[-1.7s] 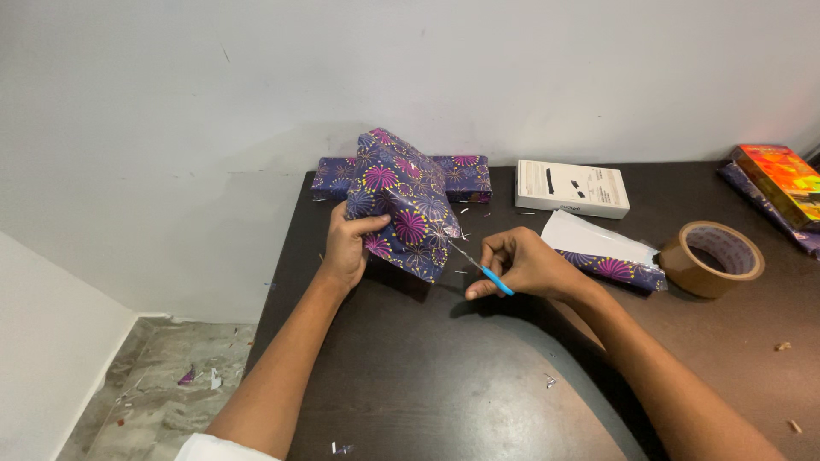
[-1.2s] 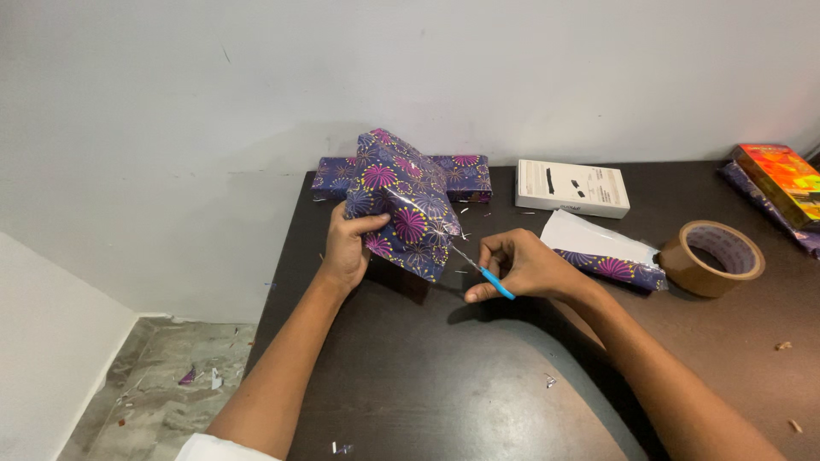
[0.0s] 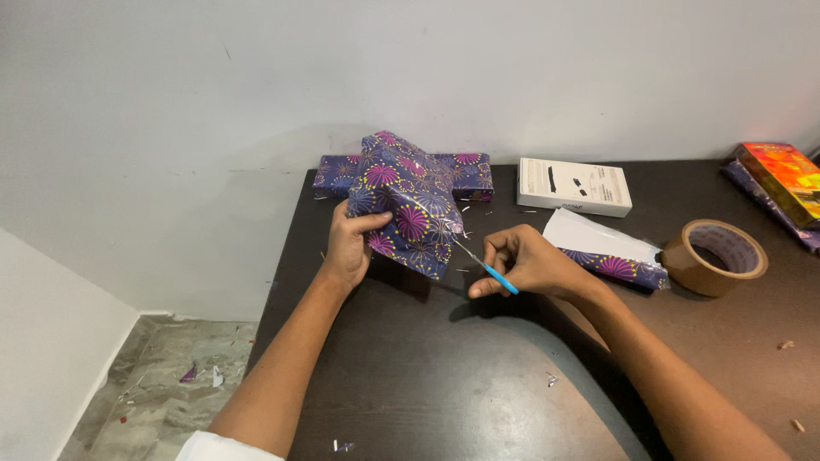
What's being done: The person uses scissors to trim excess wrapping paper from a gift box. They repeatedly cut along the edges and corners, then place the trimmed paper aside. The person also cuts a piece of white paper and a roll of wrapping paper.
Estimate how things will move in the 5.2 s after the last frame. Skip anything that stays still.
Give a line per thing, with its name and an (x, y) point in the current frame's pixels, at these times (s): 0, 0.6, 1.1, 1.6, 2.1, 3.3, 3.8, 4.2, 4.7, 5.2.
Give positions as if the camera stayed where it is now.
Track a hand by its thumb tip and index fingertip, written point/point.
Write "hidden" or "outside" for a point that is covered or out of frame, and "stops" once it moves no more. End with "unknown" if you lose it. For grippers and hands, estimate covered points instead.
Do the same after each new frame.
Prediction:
purple firework-patterned wrapping paper sheet: (405, 205) (418, 207) (442, 203) (449, 207) (439, 203) (434, 217) (419, 210) (417, 208) (412, 211) (415, 229)
small blue-handled scissors: (487, 268) (488, 251) (498, 243) (496, 245) (510, 229) (505, 219) (490, 232) (484, 240) stops
left hand: (386, 214)/(389, 197) (401, 214)/(404, 199) (416, 218)/(415, 201) (419, 218)/(420, 203) (411, 215)/(410, 198) (426, 222)/(424, 224) (417, 205)/(337, 174) (475, 252)/(451, 229) (452, 236)/(449, 235) (303, 224)/(269, 164)
right hand: (474, 295)/(497, 279) (471, 275)/(493, 263) (473, 258)/(496, 245) (473, 268)/(493, 250) (485, 242)/(505, 235) (494, 236)/(502, 183) (494, 246)/(479, 194) (487, 243)/(473, 198) (485, 248)/(463, 206) (485, 250)/(471, 200)

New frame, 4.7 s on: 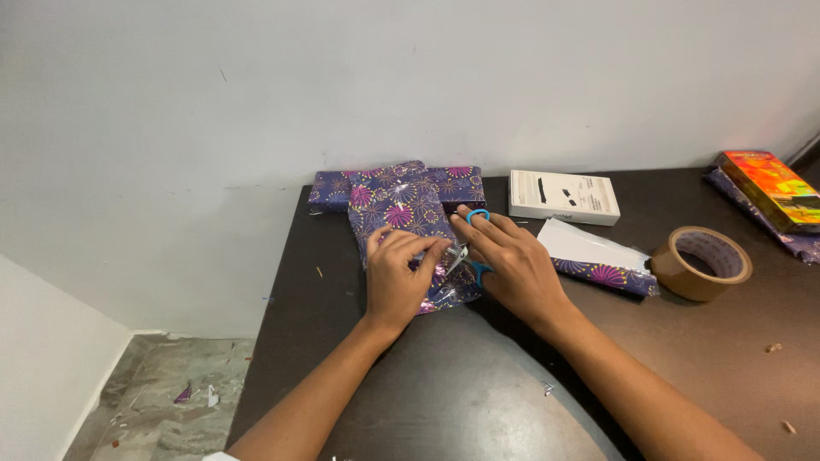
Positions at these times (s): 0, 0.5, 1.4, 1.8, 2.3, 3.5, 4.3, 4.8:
purple firework-patterned wrapping paper sheet: (406, 223) (409, 240) (409, 240) (409, 240) (406, 249) (456, 277) (451, 255) (438, 224)
small blue-handled scissors: (466, 251) (472, 251) (466, 257) (469, 256) (482, 245) (470, 265) (500, 211) (516, 203)
left hand: (445, 246)/(442, 244) (298, 237)/(264, 179) (426, 231)/(421, 229) (301, 201)/(298, 208) (377, 221)/(354, 246) (463, 260)/(450, 248) (429, 244)/(428, 221) (417, 225)/(415, 206)
right hand: (477, 257)/(455, 216) (478, 259)/(463, 210) (493, 270)/(456, 221) (489, 266)/(460, 219) (456, 268)/(494, 251) (452, 276)/(473, 250) (493, 225)/(508, 196) (497, 222)/(514, 197)

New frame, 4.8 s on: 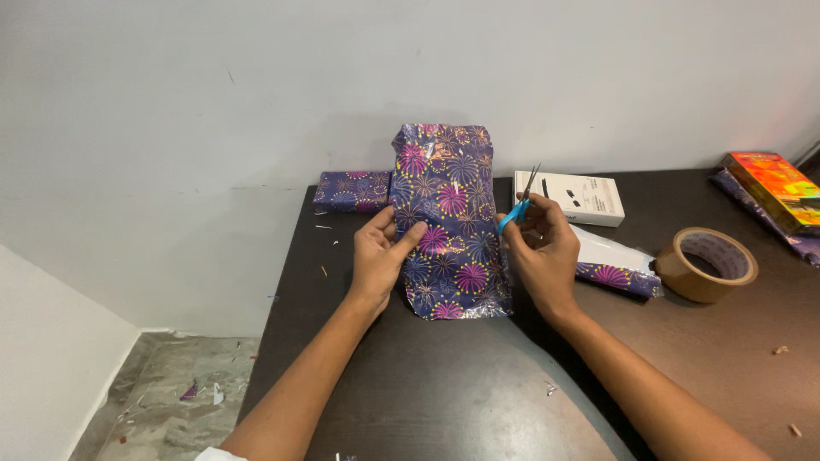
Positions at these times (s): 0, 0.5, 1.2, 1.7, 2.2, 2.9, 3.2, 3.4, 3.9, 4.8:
purple firework-patterned wrapping paper sheet: (450, 223) (450, 211) (471, 258) (414, 163) (469, 210) (462, 177) (463, 197) (470, 206) (446, 247) (426, 241)
small blue-handled scissors: (524, 202) (524, 213) (527, 232) (524, 216) (489, 246) (516, 221) (519, 222) (521, 222) (495, 246) (496, 238)
left hand: (425, 225)/(423, 205) (414, 216)/(419, 202) (401, 215)/(410, 221) (382, 204)/(385, 200) (435, 239)/(447, 242) (460, 252)/(472, 243) (472, 287)/(474, 255) (345, 203)/(427, 197) (439, 245)/(389, 194) (401, 226)/(402, 214)
right hand: (505, 221)/(522, 197) (496, 226)/(522, 211) (505, 244)/(513, 226) (503, 230)/(535, 208) (471, 253)/(488, 250) (498, 215)/(491, 231) (499, 223)/(499, 233) (505, 227)/(504, 237) (477, 260)/(475, 261) (478, 248)/(485, 243)

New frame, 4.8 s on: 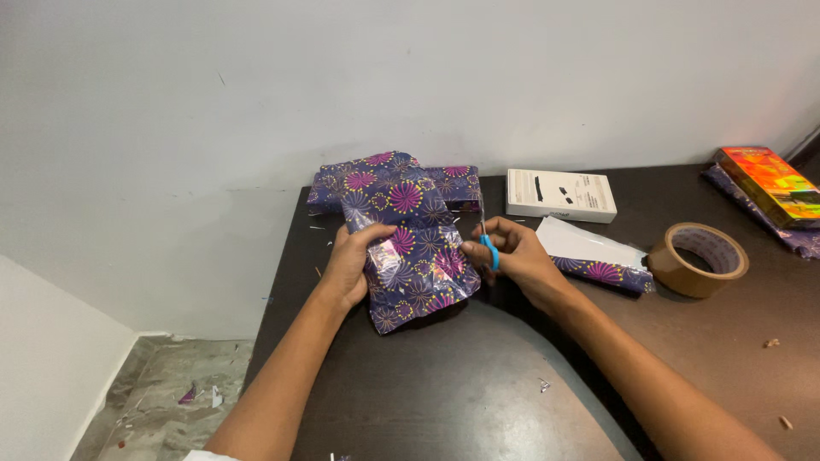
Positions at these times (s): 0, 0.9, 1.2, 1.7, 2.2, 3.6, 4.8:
small blue-handled scissors: (486, 237) (475, 253) stops
right hand: (468, 247)/(475, 242) (458, 261)/(469, 261) stops

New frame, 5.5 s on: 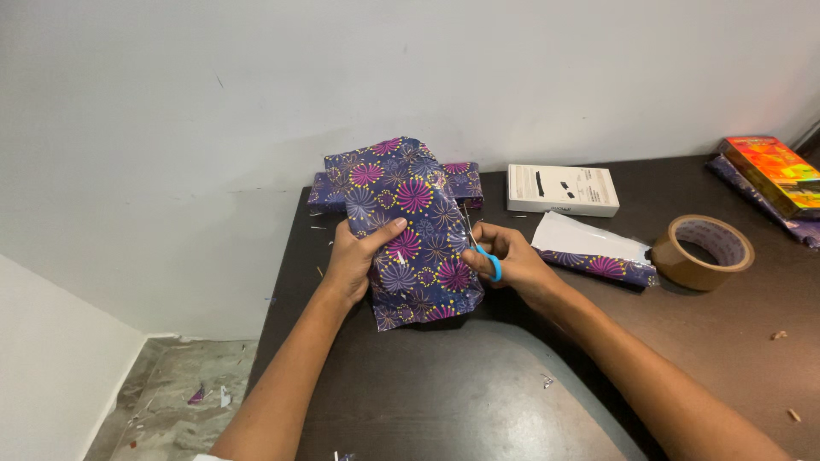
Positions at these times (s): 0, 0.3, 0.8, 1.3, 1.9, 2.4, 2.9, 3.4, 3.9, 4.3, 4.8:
left hand: (401, 222)/(401, 213) (401, 222)/(401, 210) (403, 224)/(402, 214) (402, 224)/(402, 212) (402, 223)/(402, 213) (399, 224)/(397, 211) (394, 221)/(394, 208) (402, 225)/(403, 215) (410, 232)/(409, 221) stops

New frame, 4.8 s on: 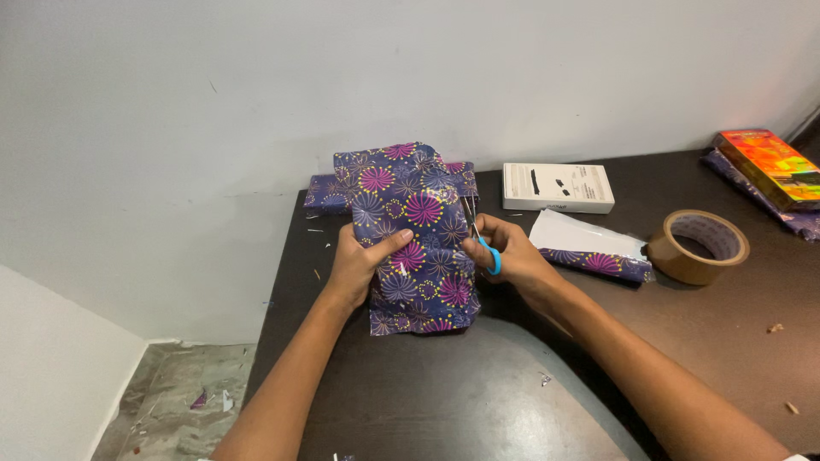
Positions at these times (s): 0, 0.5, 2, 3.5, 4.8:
purple firework-patterned wrapping paper sheet: (414, 237) (411, 239) (420, 234) (402, 256) (402, 256)
small blue-handled scissors: (480, 239) (475, 249) (482, 242) (468, 253) (481, 230)
left hand: (409, 234)/(407, 224) (406, 232)/(404, 223) (418, 238)/(416, 230) (458, 253)/(457, 244) (268, 225)/(259, 237)
right hand: (461, 244)/(473, 247) (455, 255)/(463, 253) (456, 248)/(472, 247) (471, 264)/(477, 229) (472, 246)/(499, 217)

